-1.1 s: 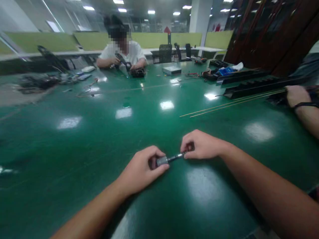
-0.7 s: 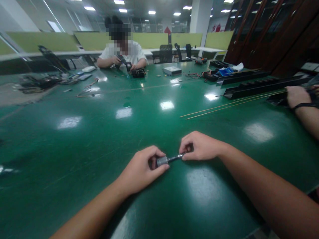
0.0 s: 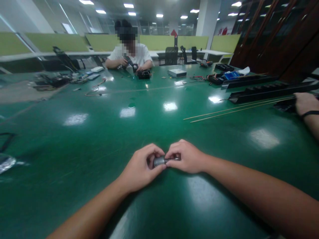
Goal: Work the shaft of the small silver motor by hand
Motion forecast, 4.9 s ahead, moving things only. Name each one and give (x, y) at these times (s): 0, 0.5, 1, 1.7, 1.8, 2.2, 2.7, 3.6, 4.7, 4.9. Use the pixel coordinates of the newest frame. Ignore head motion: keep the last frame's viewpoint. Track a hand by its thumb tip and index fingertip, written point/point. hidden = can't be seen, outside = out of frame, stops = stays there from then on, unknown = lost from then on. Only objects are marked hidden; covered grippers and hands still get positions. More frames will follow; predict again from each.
left hand: (165, 164)/(164, 158) (163, 167)/(160, 163) (160, 169)/(157, 165) (162, 171)/(159, 165) (163, 171)/(158, 166) (164, 172)/(159, 166) (164, 172)/(158, 166) (165, 170)/(164, 162) stops
right hand: (166, 166)/(166, 162) (165, 166)/(165, 163) (164, 169)/(163, 165) (172, 167)/(170, 165) (174, 167)/(172, 164) (176, 166)/(174, 164) (184, 160)/(182, 159) (169, 167)/(167, 164) (181, 162)/(179, 162) (183, 161)/(181, 161)

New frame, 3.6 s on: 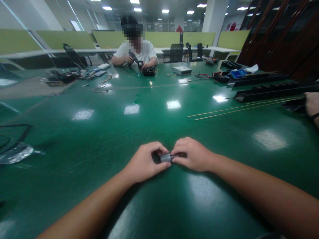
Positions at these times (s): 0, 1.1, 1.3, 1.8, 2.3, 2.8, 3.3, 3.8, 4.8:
right hand: (173, 161)/(171, 159) (184, 157)/(182, 157) (186, 156)/(184, 156) (190, 155)/(188, 155) (175, 160)/(175, 158) (172, 159)/(171, 156) (177, 160)/(176, 157) (180, 159)/(179, 157) (188, 156)/(186, 153)

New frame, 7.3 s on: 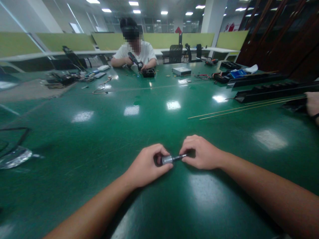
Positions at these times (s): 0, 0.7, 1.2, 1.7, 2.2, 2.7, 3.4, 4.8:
right hand: (185, 160)/(182, 159) (192, 153)/(189, 154) (182, 159)/(180, 157) (177, 164)/(175, 161) (176, 163)/(173, 160) (179, 163)/(176, 160) (182, 161)/(180, 160) (193, 155)/(189, 154)

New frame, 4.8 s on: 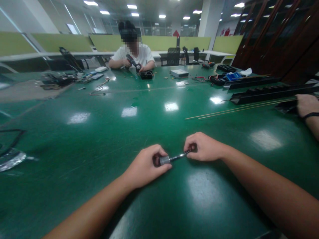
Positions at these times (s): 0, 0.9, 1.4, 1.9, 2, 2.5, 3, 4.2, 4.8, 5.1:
right hand: (190, 155)/(186, 155) (172, 162)/(171, 159) (175, 161)/(173, 158) (174, 162)/(171, 159) (174, 161)/(171, 159) (176, 162)/(173, 159) (179, 160)/(178, 158) (182, 159)/(180, 158) (174, 163)/(172, 159) (175, 164)/(173, 161)

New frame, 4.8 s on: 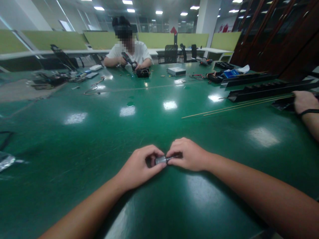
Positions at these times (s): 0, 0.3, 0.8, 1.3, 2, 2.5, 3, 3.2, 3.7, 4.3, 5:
right hand: (168, 164)/(167, 160) (170, 165)/(168, 162) (174, 163)/(173, 161) (179, 160)/(177, 160) (183, 158)/(181, 157) (167, 164)/(166, 162) (169, 165)/(167, 162) (170, 165)/(168, 161) (172, 164)/(169, 161) (174, 163)/(173, 161) (182, 158)/(179, 157)

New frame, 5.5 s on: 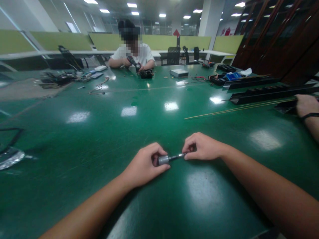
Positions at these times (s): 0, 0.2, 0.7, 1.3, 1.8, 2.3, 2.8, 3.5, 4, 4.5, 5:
left hand: (167, 166)/(165, 159) (168, 166)/(167, 159) (169, 163)/(167, 157) (170, 158)/(168, 158) (170, 163)/(168, 159) (169, 163)/(166, 159) (169, 165)/(166, 160) stops
right hand: (186, 159)/(184, 157) (177, 162)/(175, 159) (172, 162)/(171, 158) (173, 161)/(171, 159) (173, 163)/(171, 160) (174, 163)/(173, 160) (178, 161)/(177, 159) (182, 160)/(181, 158) (187, 157)/(184, 156) (189, 155)/(188, 153) (175, 163)/(174, 160)

